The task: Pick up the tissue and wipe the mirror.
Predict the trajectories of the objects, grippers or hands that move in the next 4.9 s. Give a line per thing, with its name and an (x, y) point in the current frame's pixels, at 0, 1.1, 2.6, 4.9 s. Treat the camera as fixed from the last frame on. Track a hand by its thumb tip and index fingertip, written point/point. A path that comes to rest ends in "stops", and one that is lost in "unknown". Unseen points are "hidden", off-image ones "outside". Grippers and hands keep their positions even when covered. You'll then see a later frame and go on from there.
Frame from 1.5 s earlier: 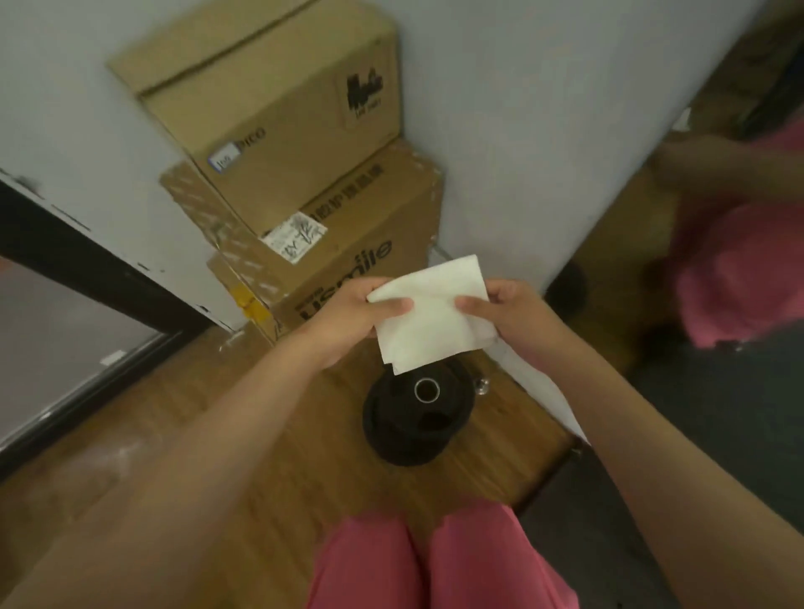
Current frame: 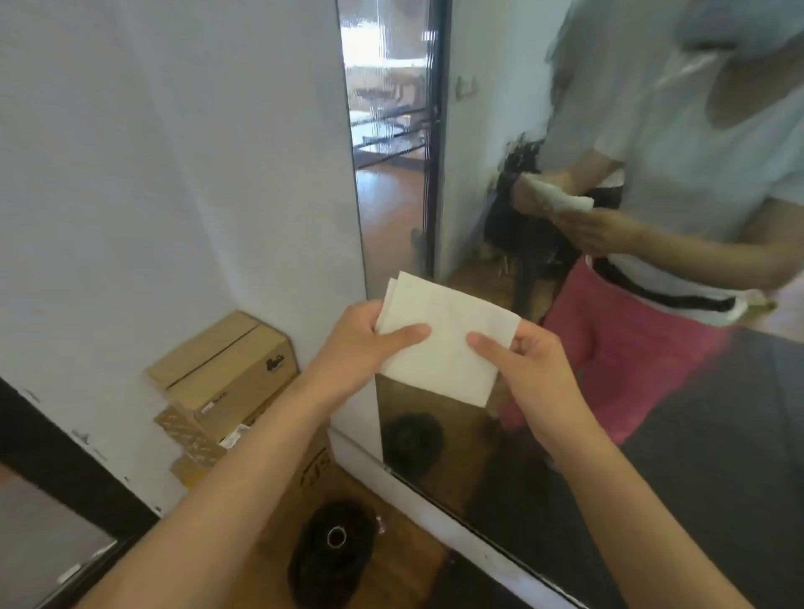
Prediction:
folded white tissue: (447, 339) outside outside outside
left hand: (428, 323)/(424, 310) outside outside outside
right hand: (475, 333)/(471, 314) outside outside unknown

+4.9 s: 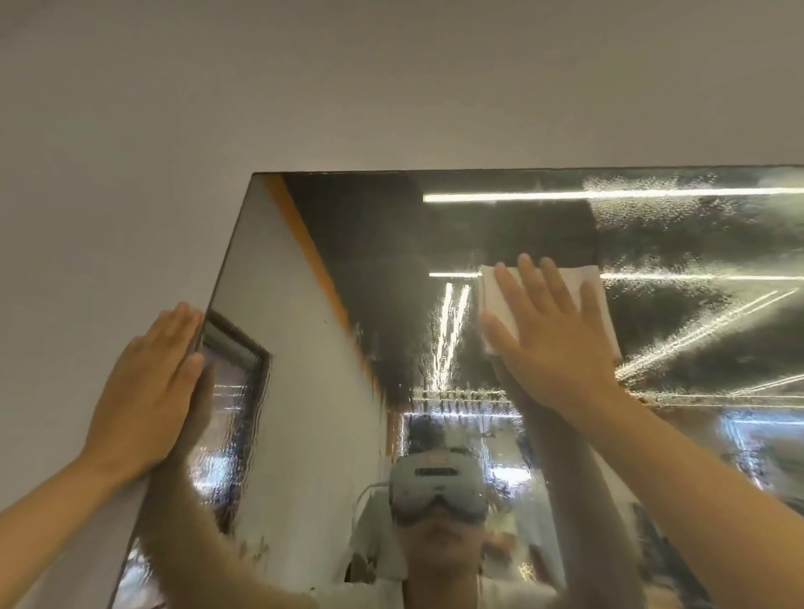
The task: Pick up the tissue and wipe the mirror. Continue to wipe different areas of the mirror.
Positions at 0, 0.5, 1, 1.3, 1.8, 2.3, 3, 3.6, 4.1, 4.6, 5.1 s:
folded white tissue: (548, 311) (514, 235) (500, 246) (483, 305) (465, 256) (449, 251) (400, 274) (345, 340) (333, 273) (290, 301) (253, 311)
left hand: (193, 350)/(197, 314) (186, 343)/(190, 301) (188, 360)/(191, 305) (185, 353)/(186, 302) (180, 354)/(191, 317) (171, 356)/(188, 324) (177, 373)/(194, 317) (176, 376)/(194, 318) (176, 378)/(192, 317) (181, 375)/(191, 317) (158, 379)/(175, 325)
right hand: (489, 311)/(501, 257) (457, 233)/(473, 191) (445, 246)/(460, 203) (424, 311)/(438, 256) (412, 257)/(425, 213) (397, 250)/(413, 208) (356, 272)/(362, 229) (289, 338)/(311, 289) (289, 281)/(289, 236) (235, 308)/(247, 259) (198, 330)/(202, 282)

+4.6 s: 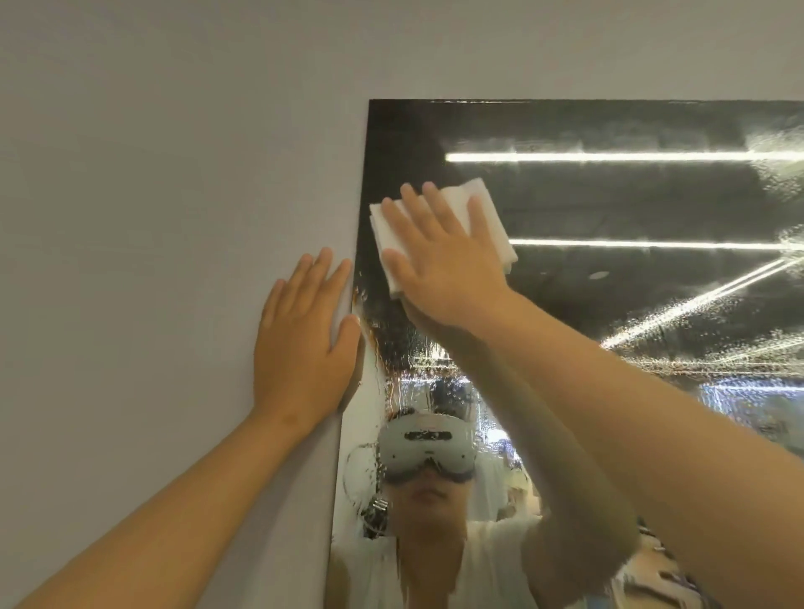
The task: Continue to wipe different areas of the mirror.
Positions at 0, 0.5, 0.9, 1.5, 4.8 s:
folded white tissue: (442, 236) (406, 246) (400, 178) (403, 295) outside
left hand: (348, 310)/(343, 251) (325, 314)/(324, 260) (317, 316)/(322, 263) (316, 316)/(320, 278) unknown
right hand: (389, 243)/(391, 190) (355, 264)/(345, 215) (351, 181)/(353, 136) (342, 306)/(346, 247) (801, 539)/(798, 454)

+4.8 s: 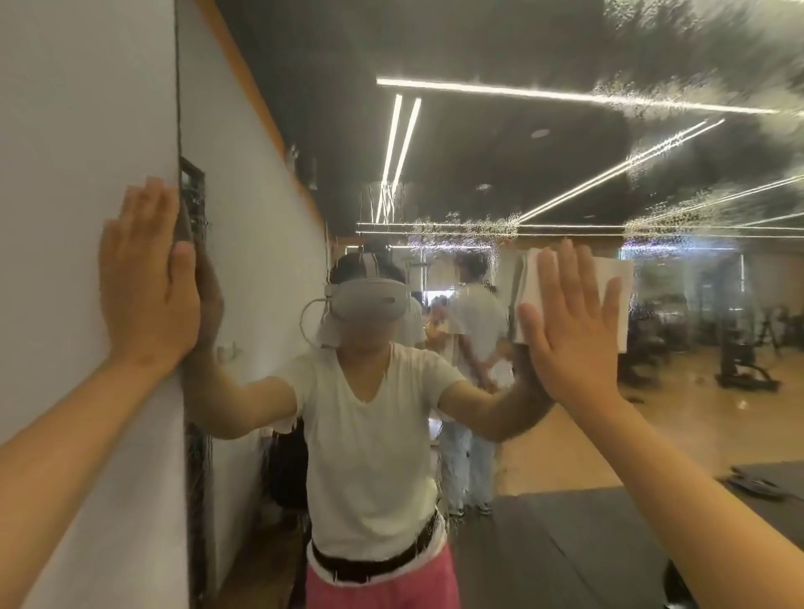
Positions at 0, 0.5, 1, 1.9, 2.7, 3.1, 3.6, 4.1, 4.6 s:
folded white tissue: (575, 301) (564, 307) (553, 313) (537, 211) (485, 382) (473, 253) (468, 181) (426, 359) (409, 296)

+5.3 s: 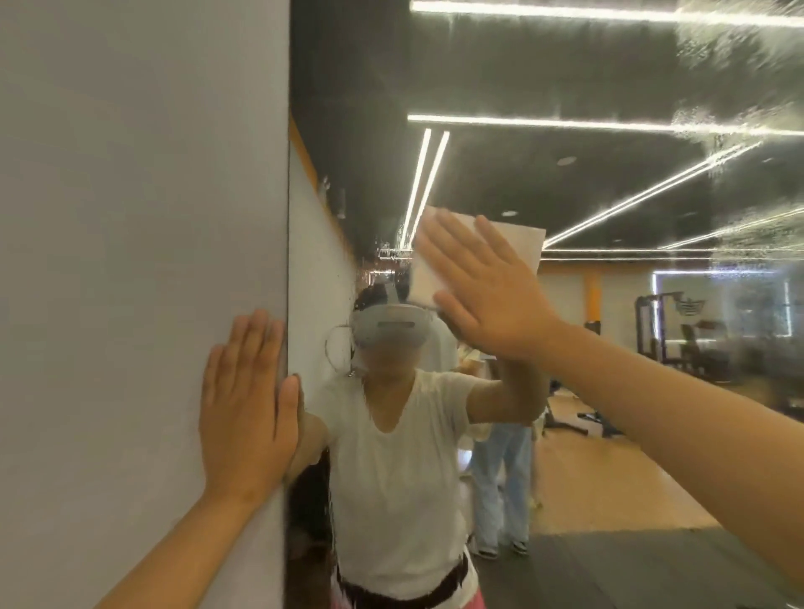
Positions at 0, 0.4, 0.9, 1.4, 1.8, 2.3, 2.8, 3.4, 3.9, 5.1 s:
folded white tissue: (476, 264) (424, 431) (429, 267) (414, 235) (381, 428) (365, 411) (365, 182) (328, 323) (330, 429) (643, 208)
left hand: (286, 372)/(268, 313) (284, 372)/(268, 318) (285, 375)/(268, 319) (285, 376)/(271, 321) (272, 383)/(272, 326) (254, 402)/(266, 340) (253, 404)/(268, 342) (239, 400)/(231, 335) (239, 399)/(232, 334) (289, 317)/(277, 259)
right hand: (436, 284)/(425, 231) (384, 459)/(364, 399) (386, 288)/(378, 233) (368, 246)/(372, 191) (336, 456)/(325, 391) (327, 438)/(307, 378) (316, 183)/(326, 122) (275, 341)/(285, 280) (282, 450)/(279, 386) (609, 185)/(646, 144)

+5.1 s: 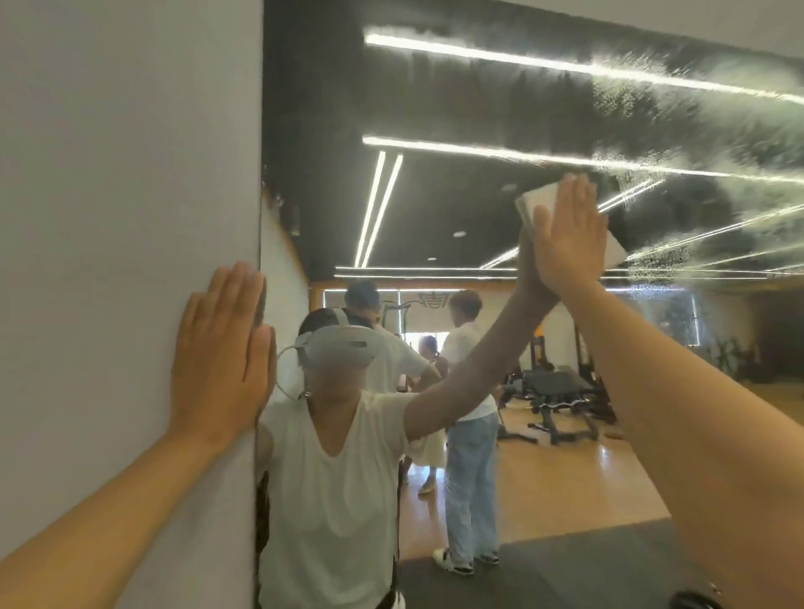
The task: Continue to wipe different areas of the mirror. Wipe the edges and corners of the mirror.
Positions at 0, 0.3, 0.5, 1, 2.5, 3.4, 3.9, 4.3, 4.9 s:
folded white tissue: (573, 227) (614, 282) (625, 346) (618, 453) (304, 544) outside outside outside outside
left hand: (261, 323)/(249, 267) (269, 408)/(243, 352) (267, 411)/(239, 360) (251, 467)/(245, 404) (210, 552)/(210, 485) (212, 553)/(212, 483) (212, 552)/(212, 485) (210, 553)/(210, 484) (231, 554)/(210, 484)
right hand: (545, 207)/(573, 175) (586, 273)/(609, 238) (592, 335)/(611, 296) (591, 438)/(621, 402) (262, 538)/(297, 476) outside outside outside outside/(308, 574)

